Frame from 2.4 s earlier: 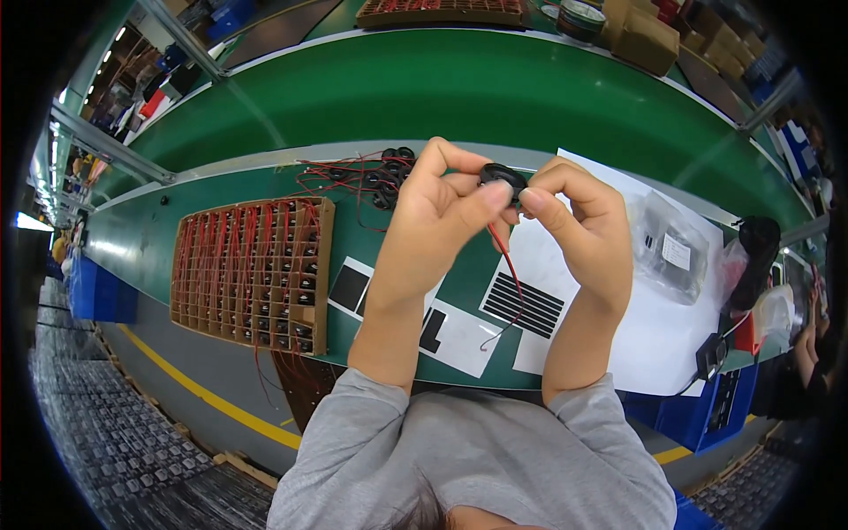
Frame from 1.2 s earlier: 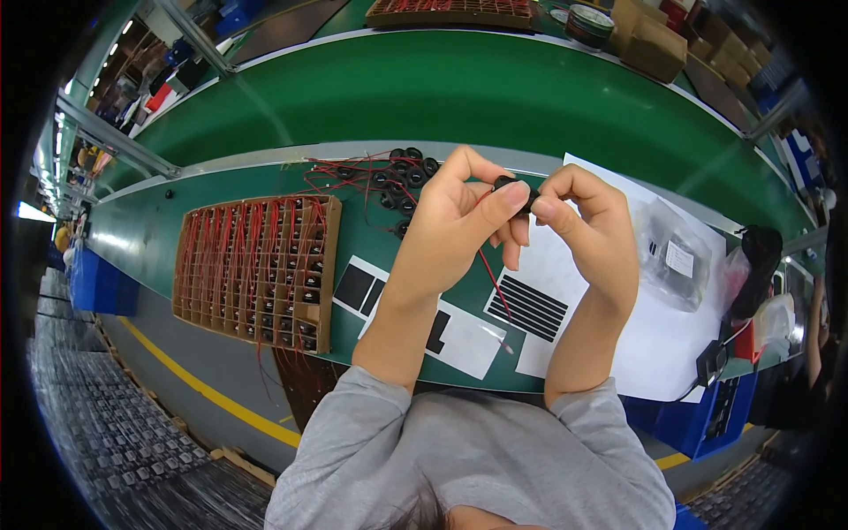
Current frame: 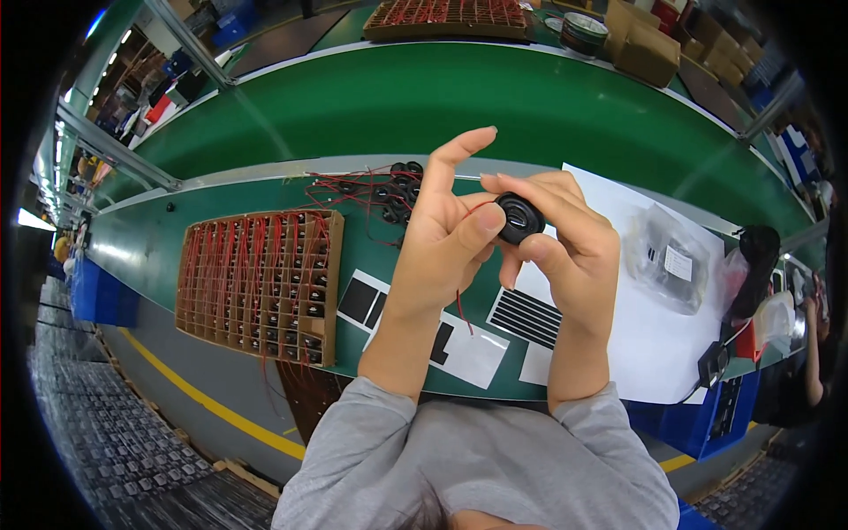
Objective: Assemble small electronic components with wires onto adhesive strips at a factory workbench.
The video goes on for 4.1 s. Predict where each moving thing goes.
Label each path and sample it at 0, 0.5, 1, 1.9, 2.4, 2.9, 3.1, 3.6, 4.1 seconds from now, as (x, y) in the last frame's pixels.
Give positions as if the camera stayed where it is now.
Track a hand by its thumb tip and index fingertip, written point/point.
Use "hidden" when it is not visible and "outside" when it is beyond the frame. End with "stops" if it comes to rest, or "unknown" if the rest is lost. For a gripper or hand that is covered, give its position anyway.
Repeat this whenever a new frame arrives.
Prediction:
round black speaker with red wire: (518, 219) (525, 236) (519, 222) (502, 220) (497, 230) (502, 234) (496, 234) (495, 240) (484, 234)
left hand: (495, 206)/(484, 134) (503, 211)/(503, 151) (472, 184)/(489, 159) (480, 181)/(488, 160) (490, 185)/(493, 159) (492, 193)/(505, 168) (491, 193)/(500, 167) (495, 203)/(505, 187) (535, 245)/(529, 200)
right hand: (513, 250)/(506, 191) (517, 265)/(502, 209) (495, 255)/(518, 202) (482, 245)/(491, 198) (473, 263)/(524, 146) (486, 261)/(507, 202) (486, 261)/(499, 203) (483, 268)/(501, 216) (504, 265)/(497, 212)

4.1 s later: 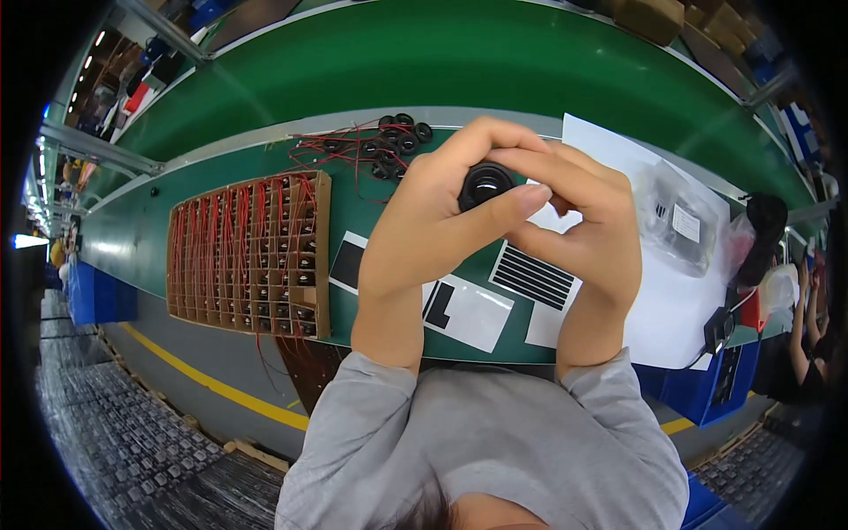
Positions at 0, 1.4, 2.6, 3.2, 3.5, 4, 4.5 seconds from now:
round black speaker with red wire: (486, 187) (514, 125) hidden hidden hidden hidden hidden
round black speaker with red wire: hidden hidden hidden hidden hidden (280, 286) (267, 200)
left hand: (548, 198)/(537, 148) (566, 150)/(484, 89) (314, 293)/(292, 284) (281, 286)/(272, 289) (293, 271)/(286, 274) (252, 267)/(256, 274) (211, 188)/(247, 172)
right hand: (509, 221)/(501, 161) (518, 209)/(523, 130) (505, 305)/(481, 236) (509, 227)/(479, 175) (510, 239)/(491, 181) (508, 265)/(488, 200) (517, 266)/(504, 202)

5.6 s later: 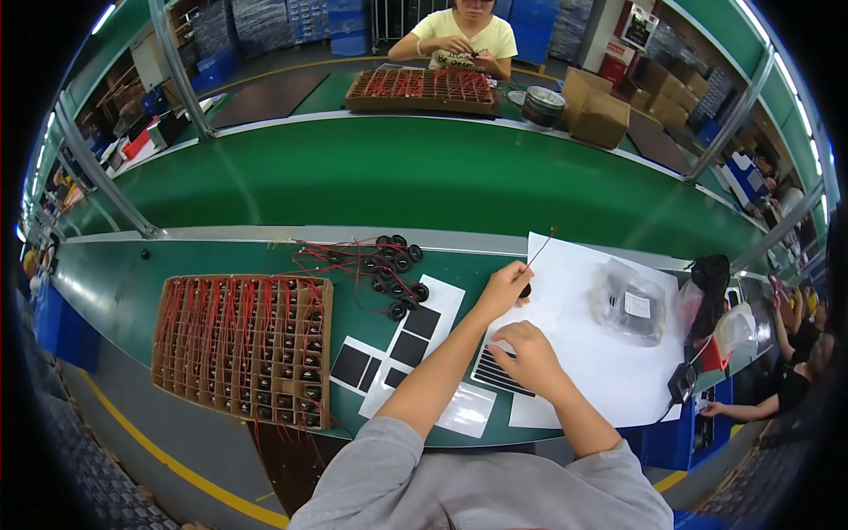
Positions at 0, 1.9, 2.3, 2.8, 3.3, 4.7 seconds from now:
round black speaker with red wire: (523, 289) (524, 292) (525, 292) (524, 290) (510, 269) (531, 254)
black adhesive foam strip: hidden hidden (507, 357) (572, 357) (590, 295) (551, 259)
left hand: (531, 272)/(530, 279) (532, 276)/(528, 283) (532, 276)/(528, 283) (533, 275)/(529, 282) (517, 248)/(510, 251) (526, 260)/(527, 235)
right hand: (493, 354)/(498, 338) (491, 358)/(499, 348) (492, 359)/(493, 349) (597, 368)/(597, 372) (589, 299)/(589, 285) (560, 265)/(562, 257)

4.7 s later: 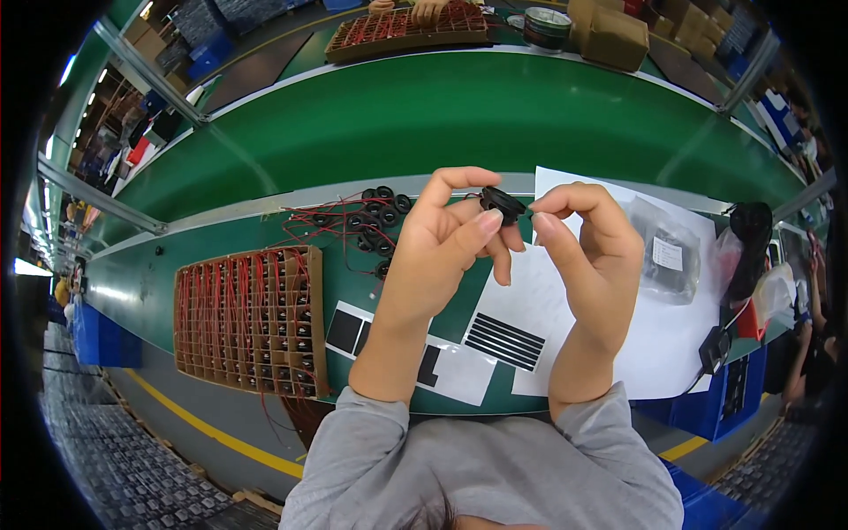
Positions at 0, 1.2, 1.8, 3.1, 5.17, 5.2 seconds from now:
round black speaker with red wire: (501, 205) (502, 215) (481, 205) (477, 198) (479, 208) (479, 208)
black adhesive foam strip: (526, 212) (516, 221) (513, 226) (508, 218) (525, 241) (525, 241)
left hand: (490, 215)/(498, 179) (507, 232)/(495, 189) (490, 226)/(472, 174) (486, 196)/(474, 183) (485, 193)/(488, 194) (487, 195)/(488, 195)
right hand: (539, 220)/(543, 208) (528, 217)/(536, 204) (522, 243)/(540, 239) (514, 236)/(542, 239) (488, 239)/(504, 247) (488, 239)/(505, 246)

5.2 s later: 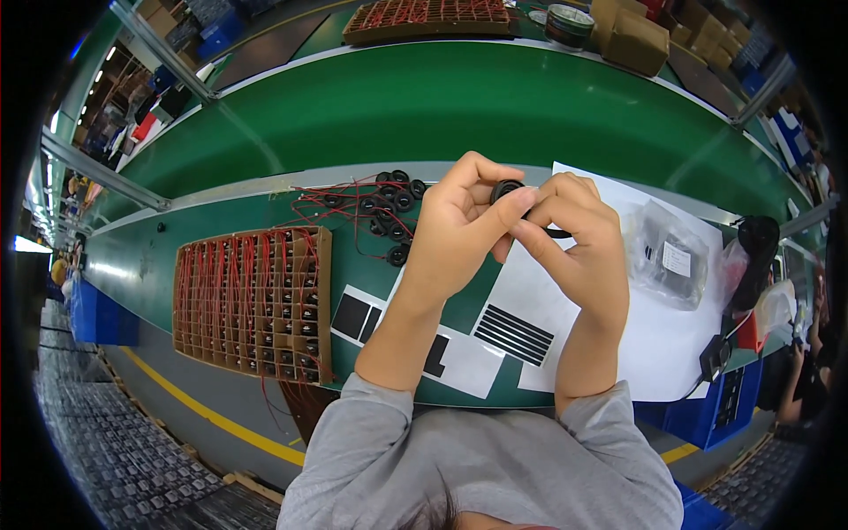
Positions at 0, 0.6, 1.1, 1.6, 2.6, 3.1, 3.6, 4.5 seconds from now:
round black speaker with red wire: (509, 196) (517, 202) (518, 205) (513, 206) (518, 201) stops
black adhesive foam strip: (553, 233) (568, 224) (566, 218) (566, 226) (575, 218) (539, 209) hidden hidden
left hand: (520, 183)/(518, 184) (500, 170)/(501, 185) (517, 181)/(507, 188) (500, 168)/(508, 191) (522, 183)/(513, 191) (500, 168)/(529, 196) (515, 178)/(534, 196) (513, 180)/(530, 184)
right hand: (516, 228)/(532, 237) (527, 221)/(541, 226) (529, 214)/(548, 218) (523, 226)/(538, 225) (538, 209)/(550, 218) (537, 220)/(550, 226) (524, 228)/(551, 223) (521, 230)/(549, 226)

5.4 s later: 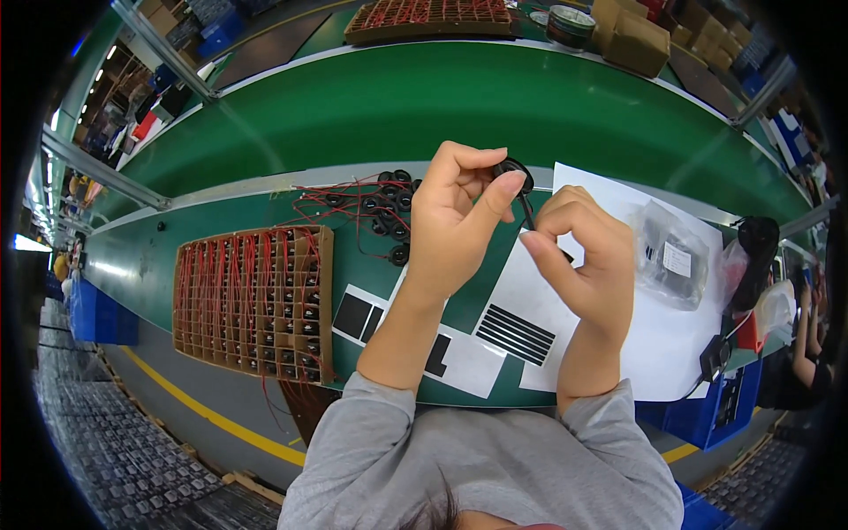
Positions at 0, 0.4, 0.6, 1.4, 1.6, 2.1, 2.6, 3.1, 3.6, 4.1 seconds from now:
round black speaker with red wire: (514, 178) (523, 186) (524, 194) (526, 194) (522, 193) (519, 194) (528, 208) (519, 203) (526, 215) (525, 237)
black adhesive foam strip: (529, 212) (531, 200) (529, 204) (554, 212) (550, 206) (519, 202) (526, 218) (528, 214) (521, 229) hidden
left hand: (516, 180)/(503, 162) (509, 177)/(502, 161) (504, 174)/(509, 172) (516, 178)/(522, 171) (511, 175)/(510, 172) (497, 164)/(509, 179) (513, 177)/(523, 190) (519, 185)/(524, 190) (508, 173)/(538, 195) (495, 186)/(537, 149)
right hand: (522, 239)/(548, 245) (540, 216)/(566, 224) (542, 213)/(566, 223) (522, 215)/(551, 214) (521, 210)/(549, 208) (529, 212)/(540, 215) (531, 221)/(553, 222) (532, 224)/(551, 227) (535, 237)/(556, 234) (517, 277)/(515, 210)

